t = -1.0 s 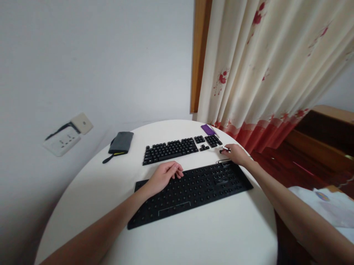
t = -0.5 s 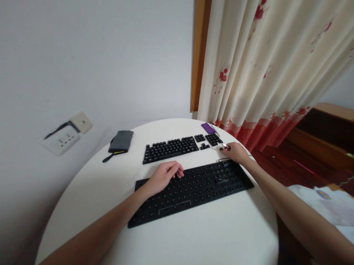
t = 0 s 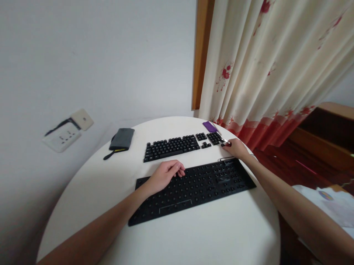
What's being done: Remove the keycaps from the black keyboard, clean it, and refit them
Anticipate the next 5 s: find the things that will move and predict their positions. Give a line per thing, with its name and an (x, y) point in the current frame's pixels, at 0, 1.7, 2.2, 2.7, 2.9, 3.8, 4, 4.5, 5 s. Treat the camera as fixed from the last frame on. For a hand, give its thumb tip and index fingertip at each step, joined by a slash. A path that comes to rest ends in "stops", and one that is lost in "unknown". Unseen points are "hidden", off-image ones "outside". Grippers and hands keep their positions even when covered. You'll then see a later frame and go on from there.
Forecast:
small black-and-white keyboard tool: (226, 144) (227, 140) (230, 129) (225, 130) (225, 133) stops
left hand: (181, 164)/(185, 172) (180, 162)/(185, 172) (181, 163)/(185, 173) (182, 164)/(185, 173) (182, 165)/(185, 174) (182, 165)/(185, 174) (181, 164)/(185, 173) (185, 170)/(187, 177) (136, 140)/(141, 140)
right hand: (224, 148)/(227, 148) (223, 144)/(226, 146) (229, 132)/(228, 130) (223, 131)/(224, 129) (228, 138)/(228, 131) (223, 143)/(225, 133) (231, 133)/(231, 127) (227, 140)/(221, 137) (232, 140)/(227, 137)

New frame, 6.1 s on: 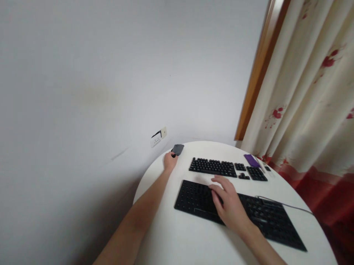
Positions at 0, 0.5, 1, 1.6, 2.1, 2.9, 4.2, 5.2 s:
grey and yellow cleaning cloth with strap: (178, 150) (175, 165) (173, 162) (204, 208) (202, 207) (224, 193) (203, 179) (209, 181)
left hand: (175, 156)/(175, 155) (172, 176)/(170, 168) (170, 165)/(171, 168) (198, 201)/(195, 191) (203, 212)/(197, 189) (174, 188)/(176, 181) (177, 214)/(182, 180) (177, 214)/(181, 177)
right hand: (215, 193)/(208, 188) (209, 204)/(201, 202) (208, 204)/(200, 202) (211, 193)/(207, 196) (209, 204)/(203, 204) (220, 180)/(220, 173) (187, 182)/(185, 179) (190, 185)/(190, 186)

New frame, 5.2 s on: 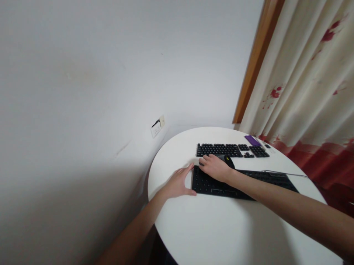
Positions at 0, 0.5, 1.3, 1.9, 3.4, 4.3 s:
grey and yellow cleaning cloth with strap: (220, 163) (222, 159) (217, 163) (215, 165) (209, 177) (214, 174)
right hand: (203, 169)/(203, 169) (206, 159)/(202, 157) (202, 167)/(201, 166) (202, 167)/(197, 166) (196, 182)/(193, 179) (200, 178)/(196, 174)

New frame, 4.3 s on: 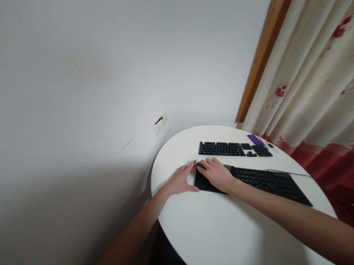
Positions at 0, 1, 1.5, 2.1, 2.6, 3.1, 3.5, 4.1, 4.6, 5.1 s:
grey and yellow cleaning cloth with strap: (217, 172) (218, 178) (218, 165) (218, 164) (218, 164) (220, 164) (219, 165) (220, 167) (222, 166) (223, 165)
right hand: (203, 175)/(199, 172) (206, 181)/(202, 178) (205, 166)/(201, 165) (206, 162)/(203, 162) (206, 162)/(204, 162) (208, 162)/(206, 162) (207, 163)/(205, 162) (207, 166)/(204, 164) (209, 163)/(206, 163) (211, 165)/(207, 164)

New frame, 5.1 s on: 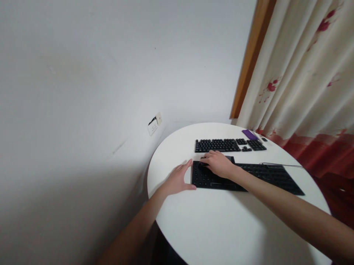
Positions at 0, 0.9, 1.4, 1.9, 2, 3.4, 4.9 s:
grey and yellow cleaning cloth with strap: (219, 162) (220, 163) (222, 163) (217, 169) (218, 168) (224, 176) (217, 173)
right hand: (208, 163)/(204, 162) (208, 164)/(204, 161) (208, 167)/(202, 165) (203, 174)/(201, 172) (203, 174)/(201, 172) (211, 182)/(204, 175) (203, 178)/(199, 174)

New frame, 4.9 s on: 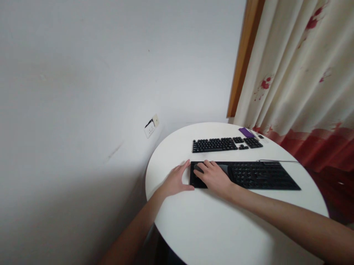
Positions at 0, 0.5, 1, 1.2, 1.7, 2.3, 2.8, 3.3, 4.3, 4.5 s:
grey and yellow cleaning cloth with strap: (214, 172) (213, 167) (218, 176) (226, 174) (223, 166) (220, 162) (220, 162) (219, 162) (227, 161) (218, 165)
left hand: (192, 190)/(190, 160) (192, 190)/(189, 160) (192, 190)/(188, 160) (192, 189)/(189, 160) (192, 189)/(189, 159) (191, 188)/(189, 160) (196, 190)/(196, 156) stops
right hand: (200, 178)/(196, 174) (197, 173)/(195, 170) (207, 182)/(200, 179) (213, 178)/(205, 173) (212, 167)/(204, 163) (208, 163)/(204, 159) (208, 163)/(203, 159) (208, 163)/(203, 158) (216, 159)/(212, 155) (208, 165)/(202, 160)

